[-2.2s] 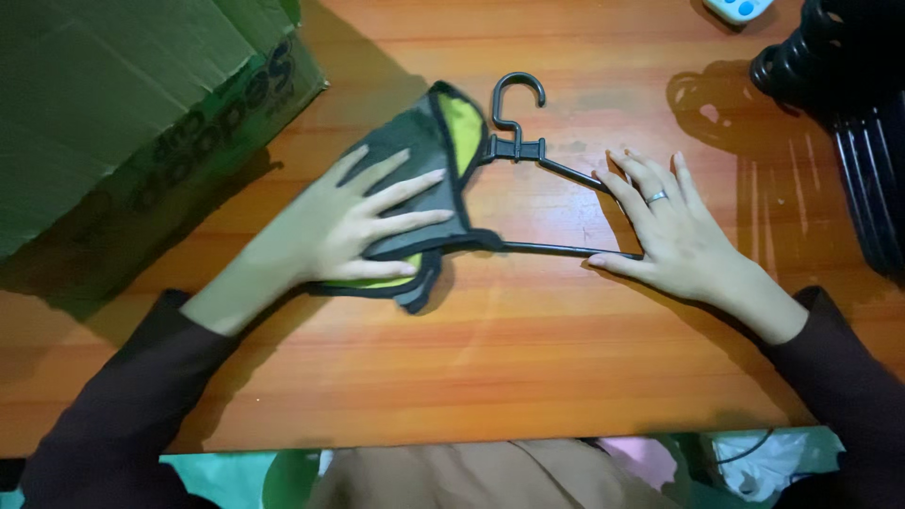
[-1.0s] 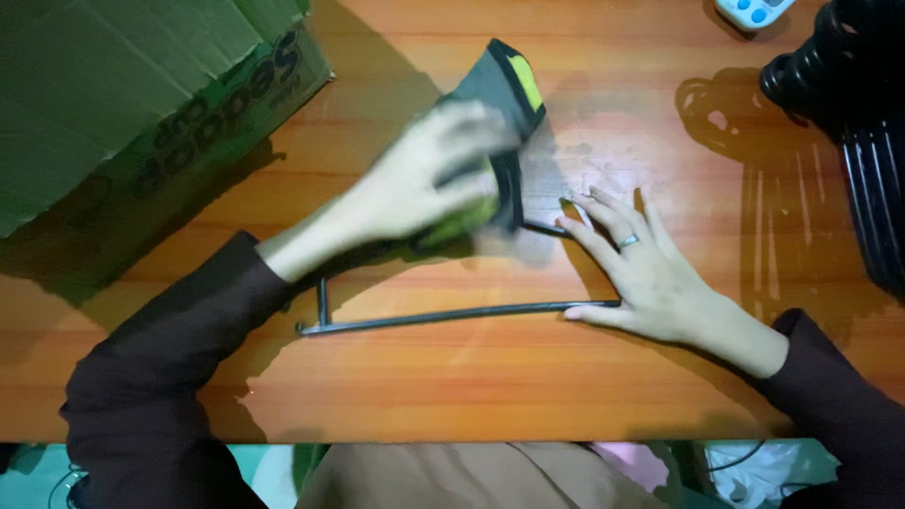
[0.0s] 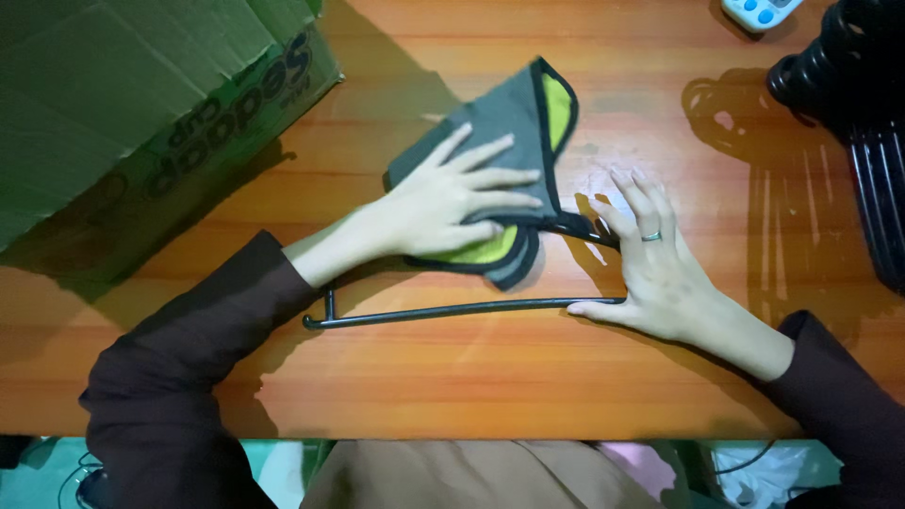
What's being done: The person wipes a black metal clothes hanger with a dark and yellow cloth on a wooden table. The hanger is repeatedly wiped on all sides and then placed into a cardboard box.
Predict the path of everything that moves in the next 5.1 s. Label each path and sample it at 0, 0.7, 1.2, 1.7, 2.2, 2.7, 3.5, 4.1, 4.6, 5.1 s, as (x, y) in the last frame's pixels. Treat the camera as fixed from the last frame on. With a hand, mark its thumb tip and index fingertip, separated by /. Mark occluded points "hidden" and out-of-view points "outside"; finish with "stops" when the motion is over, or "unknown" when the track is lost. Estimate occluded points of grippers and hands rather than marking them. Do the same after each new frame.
grey and yellow cloth: (488, 173) (451, 135) (511, 193) (566, 199) (568, 198) (571, 213) (689, 208) (529, 201) (701, 207) (557, 197)
black clothes hanger: (478, 254) (480, 250) (484, 247) (508, 220) (513, 218) (512, 215) (517, 201) (503, 199) (511, 195) (494, 197)
left hand: (492, 234)/(531, 206) (492, 184)/(503, 130) (520, 249)/(547, 228) (478, 297)/(498, 202) (451, 281)/(423, 172) (454, 278)/(418, 169) (455, 268)/(419, 167) (454, 268)/(416, 169) (458, 269)/(414, 167) (451, 267)/(407, 166)
right hand: (571, 310)/(598, 200) (573, 312)/(591, 205) (575, 304)/(603, 195) (600, 290)/(609, 190) (533, 264)/(511, 159) (521, 282)/(495, 214) (621, 240)/(629, 170) (464, 255)/(460, 178) (630, 216)/(643, 156) (474, 226)/(482, 150)

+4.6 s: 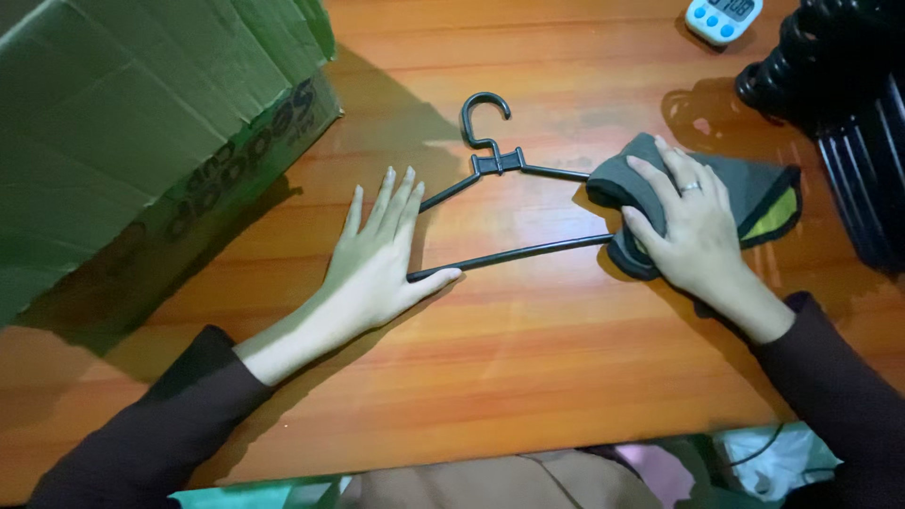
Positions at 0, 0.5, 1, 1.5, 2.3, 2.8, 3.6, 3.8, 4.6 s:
grey and yellow cloth: (687, 205) (548, 205) (655, 194) (602, 204) (675, 188) (611, 215) (561, 193) (569, 187) (592, 187)
left hand: (457, 279)/(410, 184) (451, 277)/(403, 184) (447, 275)/(401, 185) (446, 273)/(401, 185) (446, 275)/(399, 185) (446, 273)/(396, 183) (477, 297)/(436, 206) stops
right hand: (619, 218)/(626, 161) (470, 237)/(474, 164) (597, 213)/(600, 154) (530, 229)/(534, 166) (604, 194)/(620, 139) (560, 251)/(553, 186) (500, 234)/(498, 162) (511, 225)/(505, 154) (540, 222)/(535, 154)

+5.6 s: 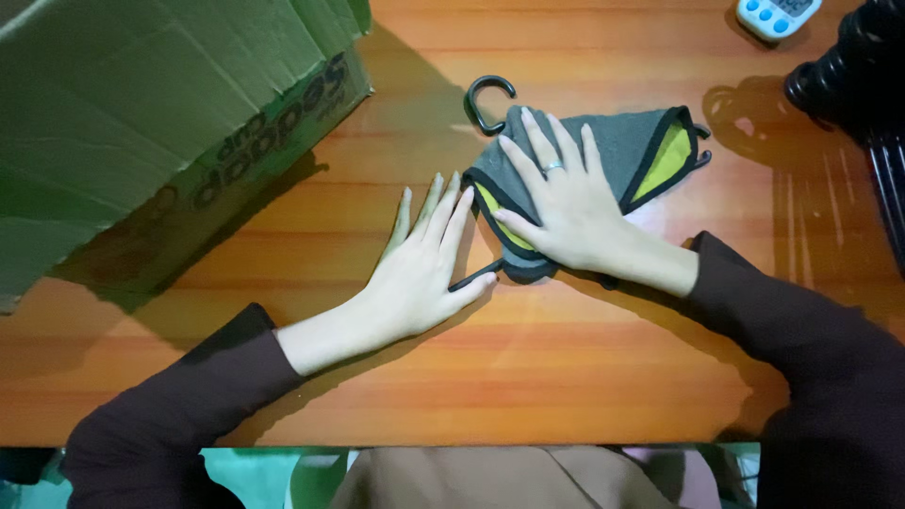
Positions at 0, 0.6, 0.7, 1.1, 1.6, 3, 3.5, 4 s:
grey and yellow cloth: (577, 184) (702, 159) (680, 167) (521, 228) (503, 249) (480, 233) (444, 235) (472, 234)
black clothes hanger: (532, 187) (536, 181) (533, 174) (522, 184) (523, 215) (532, 209) stops
left hand: (493, 282)/(461, 189) (482, 274)/(463, 179) (472, 263)/(460, 169) (448, 226)/(446, 154) (568, 280)/(565, 190) (539, 266)/(562, 189) (483, 269)/(484, 194) (513, 277)/(518, 187)
right hand: (504, 216)/(511, 139) (630, 153)/(655, 94) (604, 169)/(631, 100) (593, 193)/(600, 114) (599, 260)/(633, 172) (597, 270)/(616, 171) (592, 268)/(621, 169) (593, 268)/(612, 169)

